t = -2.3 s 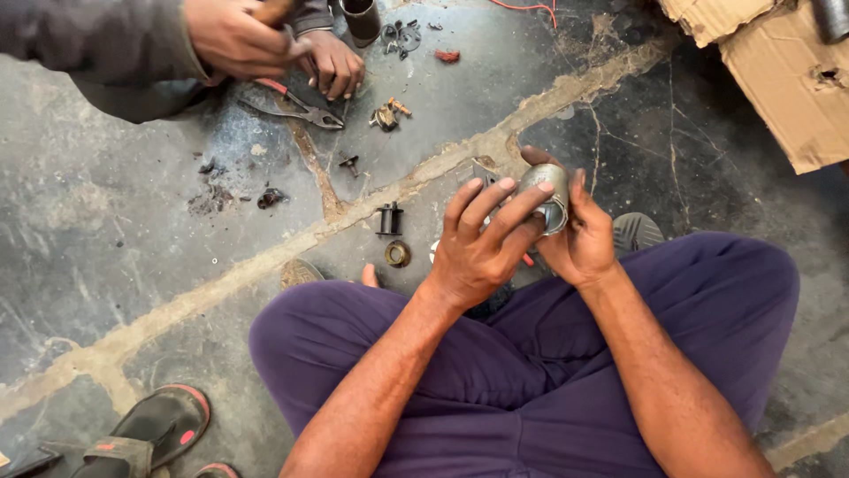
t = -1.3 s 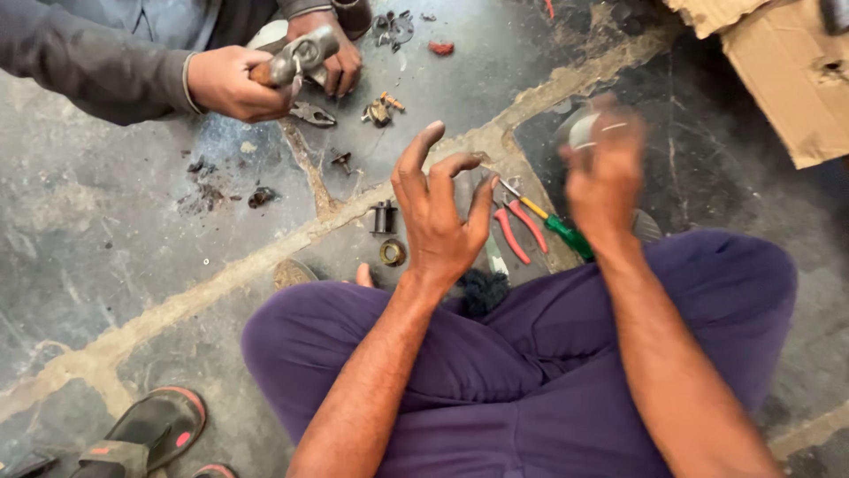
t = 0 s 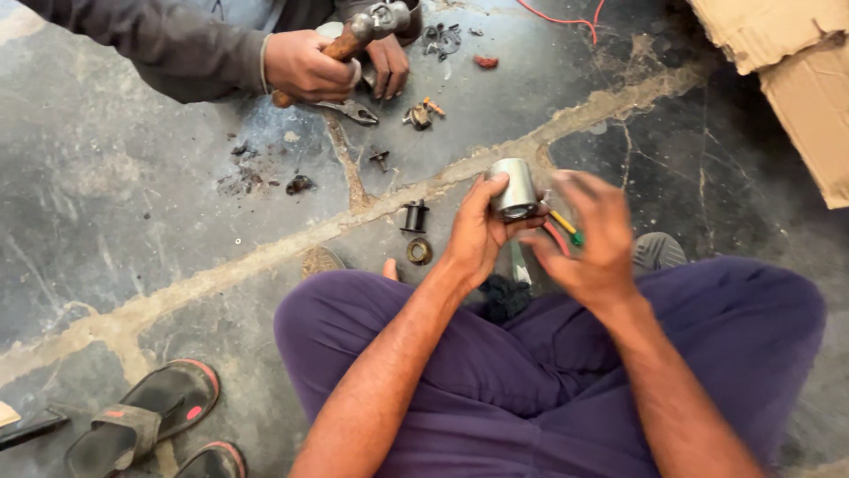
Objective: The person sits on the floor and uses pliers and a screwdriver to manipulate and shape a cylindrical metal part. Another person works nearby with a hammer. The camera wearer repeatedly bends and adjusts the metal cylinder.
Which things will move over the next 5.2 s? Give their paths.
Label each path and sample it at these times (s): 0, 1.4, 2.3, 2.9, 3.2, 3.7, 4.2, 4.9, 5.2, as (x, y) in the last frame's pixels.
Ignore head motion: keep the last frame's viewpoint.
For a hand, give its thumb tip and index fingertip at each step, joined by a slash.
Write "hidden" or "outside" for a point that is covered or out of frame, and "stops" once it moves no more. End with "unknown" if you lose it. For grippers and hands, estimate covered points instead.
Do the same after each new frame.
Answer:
silver hollow metal cylinder: (513, 189) (426, 175) (487, 194) (494, 196) (506, 193) (511, 202) (513, 201) (492, 186) (456, 182)
green-handled screwdriver with yellow shaft: (568, 227) (561, 201) (537, 248) (516, 244) (516, 254) hidden hidden (516, 236) (497, 230)
left hand: (498, 178)/(517, 171) (389, 152)/(437, 159) (516, 189)/(502, 184) (530, 186)/(511, 176) (557, 206)/(521, 166) (563, 210)/(521, 168) (564, 209)/(521, 166) (537, 189)/(497, 164) (412, 158)/(468, 162)
right hand: (531, 233)/(563, 182) (566, 229)/(571, 200) (535, 256)/(525, 228) (514, 253)/(530, 227) (523, 255)/(530, 221) (518, 250)/(522, 222) (520, 250)/(524, 223) (516, 245)/(522, 218) (513, 258)/(509, 227)

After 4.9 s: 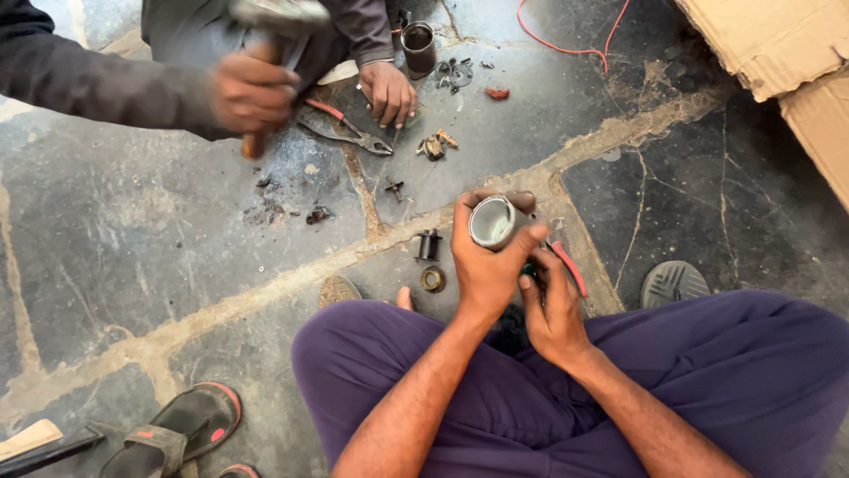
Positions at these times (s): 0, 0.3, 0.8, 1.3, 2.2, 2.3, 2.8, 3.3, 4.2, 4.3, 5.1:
silver hollow metal cylinder: (497, 223) (466, 215) (478, 219) (464, 216) (490, 223) (492, 225) (482, 223) (498, 232) (469, 217) (472, 213) (515, 233)
green-handled screwdriver with yellow shaft: (527, 268) (507, 265) (509, 270) (519, 278) (548, 287) (545, 289) (540, 297) (546, 283) (556, 278) (567, 276) (567, 287)
left hand: (542, 227)/(503, 201) (422, 194)/(478, 195) (453, 191)/(487, 208) (454, 191)/(462, 196) (529, 226)/(507, 208) (529, 225)/(508, 207) (515, 222)/(497, 207) (515, 220)/(505, 221) (446, 195)/(479, 209) (445, 193)/(485, 204) (517, 209)/(531, 224)
right hand: (527, 278)/(533, 250) (523, 293)/(518, 261) (519, 304)/(514, 268) (532, 305)/(524, 276) (548, 301)/(547, 268) (549, 301)/(547, 274) (534, 302)/(542, 274) (549, 265)/(561, 249) (549, 297)/(551, 262) (563, 298)/(564, 263) (565, 295)/(562, 275)

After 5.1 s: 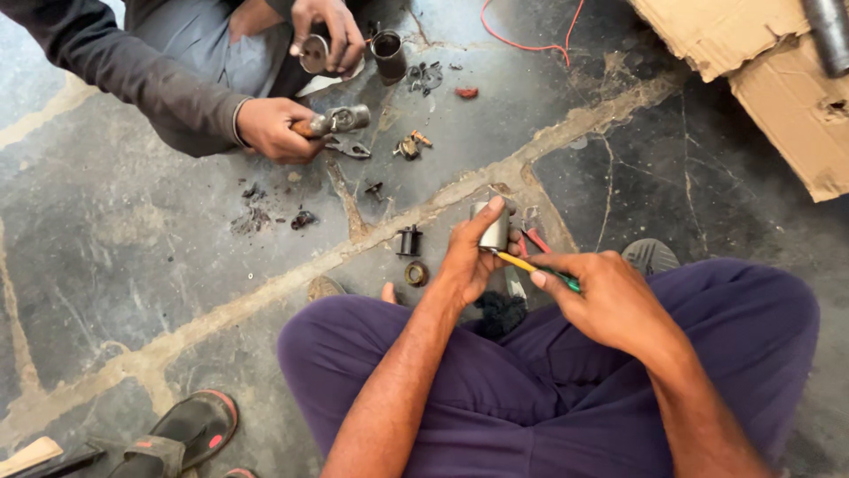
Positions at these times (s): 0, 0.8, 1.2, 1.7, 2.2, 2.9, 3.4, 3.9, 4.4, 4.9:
silver hollow metal cylinder: (491, 226) (444, 205) (444, 201) (454, 208) (460, 211) (476, 209) (496, 224) (495, 206) (491, 200) (488, 202)
green-handled screwdriver with yellow shaft: (533, 268) (495, 272) (519, 260) (520, 256) (521, 256) (567, 205) (576, 214) stops
red-handled pliers: (528, 236) (528, 236) (528, 236) (528, 236) (528, 236) (528, 236) (534, 244) (540, 229) (545, 225) (595, 226)
left hand: (490, 202)/(507, 216) (412, 188)/(458, 189) (486, 204)/(446, 179) (498, 211)/(457, 182) (503, 216)/(464, 185) (499, 221)/(463, 182) (511, 243)/(498, 193) (512, 224)/(491, 182) (514, 219)/(489, 178) (509, 219)/(484, 179)
right hand: (536, 278)/(534, 260) (515, 287)/(512, 257) (536, 275)/(527, 246) (541, 272)/(531, 243) (540, 269)/(532, 240) (570, 224)/(582, 199) (527, 255)/(545, 234) (539, 250)/(542, 200) (553, 244)/(561, 193) (569, 232)/(598, 183)

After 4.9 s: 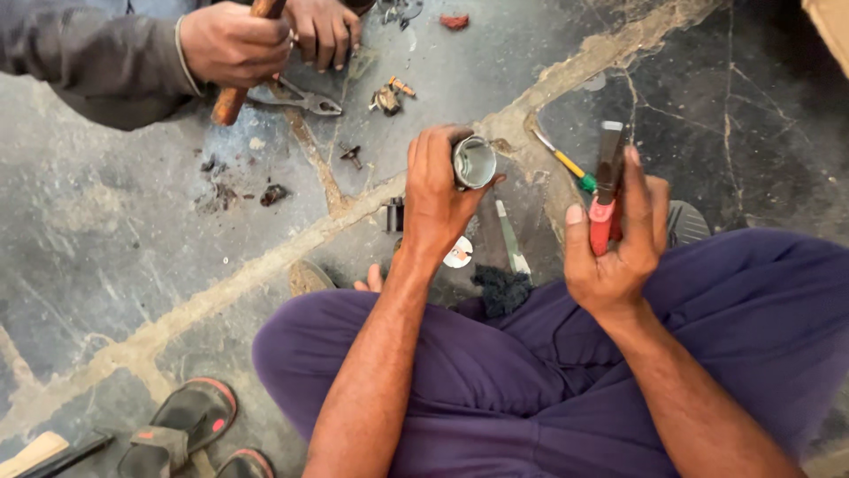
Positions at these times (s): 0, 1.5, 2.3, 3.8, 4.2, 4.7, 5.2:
silver hollow metal cylinder: (474, 162) (466, 158) (475, 175) (439, 182) (442, 181) (452, 184) (441, 185)
red-handled pliers: (605, 199) (520, 226) (510, 242) (507, 236) (493, 254) (494, 253) (486, 251)
left hand: (500, 180)/(467, 135) (475, 170)/(492, 144) (473, 176)/(483, 149) (422, 136)/(440, 150) (426, 136)/(445, 153) (442, 138)/(456, 159) (431, 140)/(447, 157)
right hand: (572, 203)/(613, 148) (517, 245)/(514, 220) (496, 257)/(499, 267) (505, 248)/(504, 230) (491, 265)/(484, 232) (491, 257)/(491, 236) (480, 255)/(493, 256)

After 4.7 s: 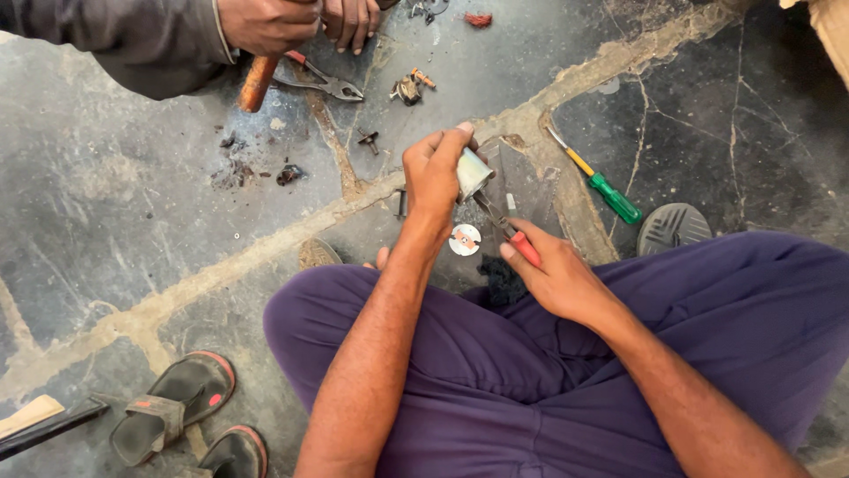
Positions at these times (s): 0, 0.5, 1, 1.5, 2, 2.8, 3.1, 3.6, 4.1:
silver hollow metal cylinder: (471, 173) (460, 173) (444, 163) (461, 148) (464, 161) (468, 176) (459, 173) (451, 174) (455, 158)
red-handled pliers: (512, 236) (501, 237) (536, 209) (521, 216) (512, 226) (502, 237) (503, 238) (510, 240) (554, 205)
left hand: (464, 127)/(476, 149) (454, 129)/(468, 146) (421, 125)/(449, 137) (442, 111)/(464, 126) (465, 122)/(473, 129) (467, 133)/(478, 141) (453, 127)/(464, 142) (429, 110)/(459, 141) (425, 111)/(454, 129)
right hand: (504, 246)/(505, 227) (492, 245)/(504, 248) (519, 223)/(514, 213) (509, 229)/(508, 238) (505, 240)/(502, 220) (492, 252)/(509, 258) (497, 249)/(508, 248) (513, 245)/(517, 233) (535, 218)/(528, 209)

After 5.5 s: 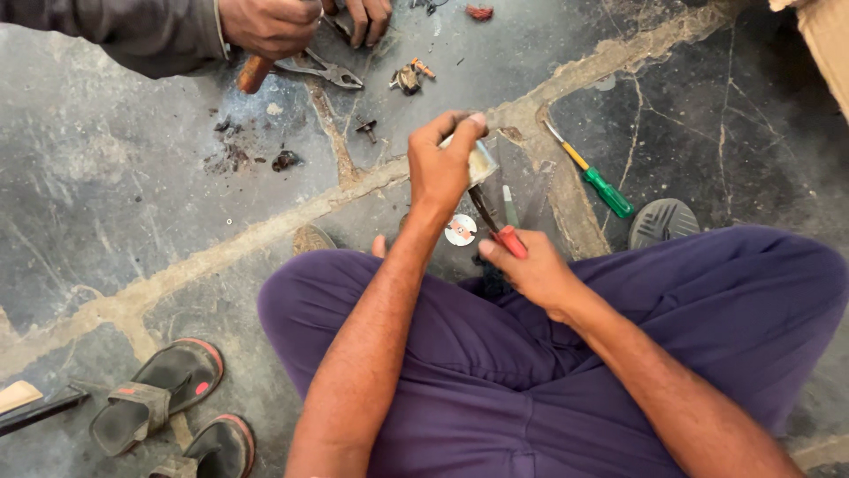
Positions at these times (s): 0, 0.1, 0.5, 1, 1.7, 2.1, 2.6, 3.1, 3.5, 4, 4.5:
silver hollow metal cylinder: (474, 159) (469, 161) (454, 166) (443, 143) (452, 147) (466, 154) (465, 155) (474, 165) (460, 166) (443, 160) (454, 160)
red-handled pliers: (499, 230) (498, 231) (499, 232) (545, 195) (498, 223) (499, 221) (503, 221) (501, 226) (497, 231) (514, 217) (492, 229)
left hand: (473, 118)/(481, 122) (465, 118)/(479, 127) (444, 118)/(459, 131) (402, 109)/(455, 128) (434, 99)/(456, 122) (460, 109)/(468, 128) (461, 107)/(467, 128) (479, 120)/(474, 132) (454, 120)/(467, 146) (425, 117)/(444, 134) (440, 116)/(458, 140)
right hand: (483, 245)/(491, 258) (482, 246)/(496, 256) (490, 238)/(501, 234) (521, 200)/(524, 197) (490, 235)/(486, 230) (491, 236)/(490, 221) (497, 235)/(496, 219) (488, 237)/(498, 250) (488, 239)/(501, 246) (503, 228)/(504, 223) (487, 243)/(481, 225)

